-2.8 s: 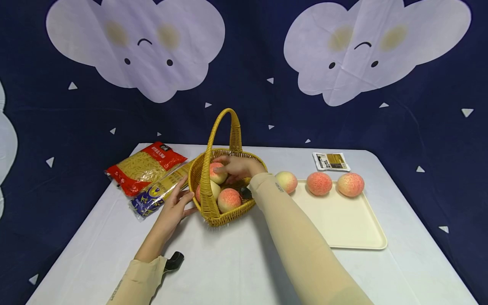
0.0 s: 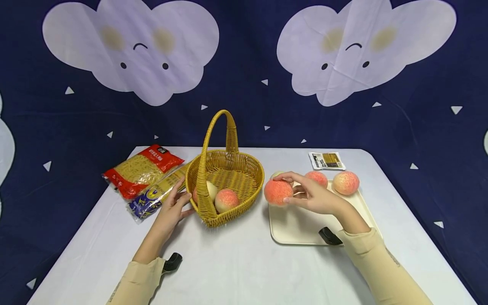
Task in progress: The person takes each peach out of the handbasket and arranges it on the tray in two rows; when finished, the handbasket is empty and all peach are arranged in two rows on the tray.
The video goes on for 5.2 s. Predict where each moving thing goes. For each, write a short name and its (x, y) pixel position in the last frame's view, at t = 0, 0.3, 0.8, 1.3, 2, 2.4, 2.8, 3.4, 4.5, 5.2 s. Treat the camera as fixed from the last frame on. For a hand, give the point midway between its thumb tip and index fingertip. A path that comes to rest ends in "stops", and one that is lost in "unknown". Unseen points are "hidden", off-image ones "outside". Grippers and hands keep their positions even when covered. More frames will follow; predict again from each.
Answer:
pink and yellow peach: (278, 192) (281, 196) (284, 203) (284, 208) (284, 212) (283, 215) (283, 215) (286, 215) (282, 217) (282, 217)
right hand: (280, 191) (283, 195) (284, 203) (284, 208) (284, 211) (283, 212) (281, 214) (286, 214) (237, 177) (204, 179)

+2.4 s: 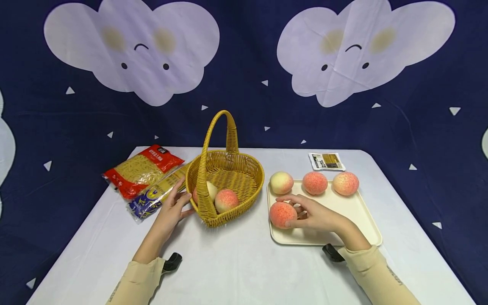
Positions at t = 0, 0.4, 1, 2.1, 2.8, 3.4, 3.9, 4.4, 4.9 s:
pink and yellow peach: (205, 193) (205, 193) (205, 193) (205, 193) (205, 193) (205, 193) (206, 191) (218, 183) (225, 181)
right hand: (282, 213) (281, 214) (286, 215) (237, 177) (204, 179) (200, 187) (205, 188) (213, 183) (221, 179)

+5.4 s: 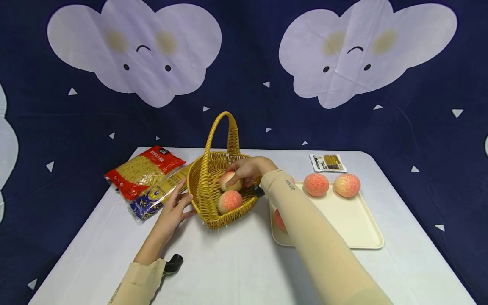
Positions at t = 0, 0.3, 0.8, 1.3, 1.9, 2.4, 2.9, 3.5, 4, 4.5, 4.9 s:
pink and yellow peach: (231, 182) (232, 182) (235, 182) (237, 178) (246, 171) (261, 171) (280, 175) (302, 185) (316, 198) (325, 212) (327, 218)
right hand: (226, 180) (228, 180) (230, 180) (232, 177) (242, 170) (259, 170) (278, 174) (301, 184) (316, 196) (327, 210) (329, 216)

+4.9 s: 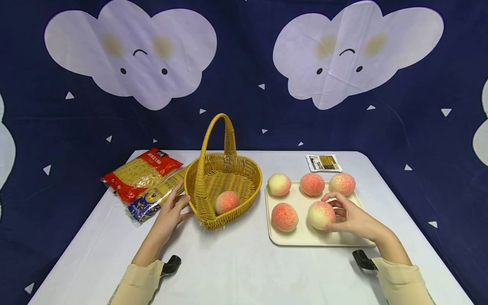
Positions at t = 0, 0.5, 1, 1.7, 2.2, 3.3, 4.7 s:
right hand: (324, 215) (325, 217) (324, 216) (324, 215) (321, 195) (239, 178) (221, 197)

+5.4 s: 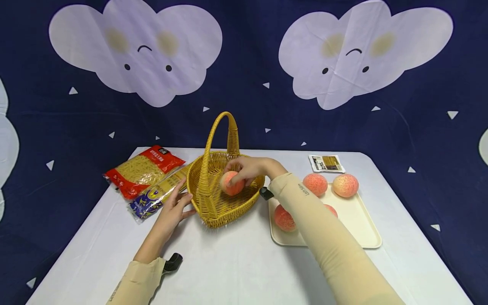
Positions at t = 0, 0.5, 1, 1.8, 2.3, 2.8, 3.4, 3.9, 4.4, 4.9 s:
pink and yellow peach: (233, 183) (240, 175) (248, 170) (280, 168) (313, 176) (336, 188) (352, 200) (356, 210) (356, 215) (356, 218)
right hand: (228, 180) (234, 172) (243, 165) (276, 163) (311, 172) (336, 183) (353, 194) (356, 205) (357, 210) (356, 212)

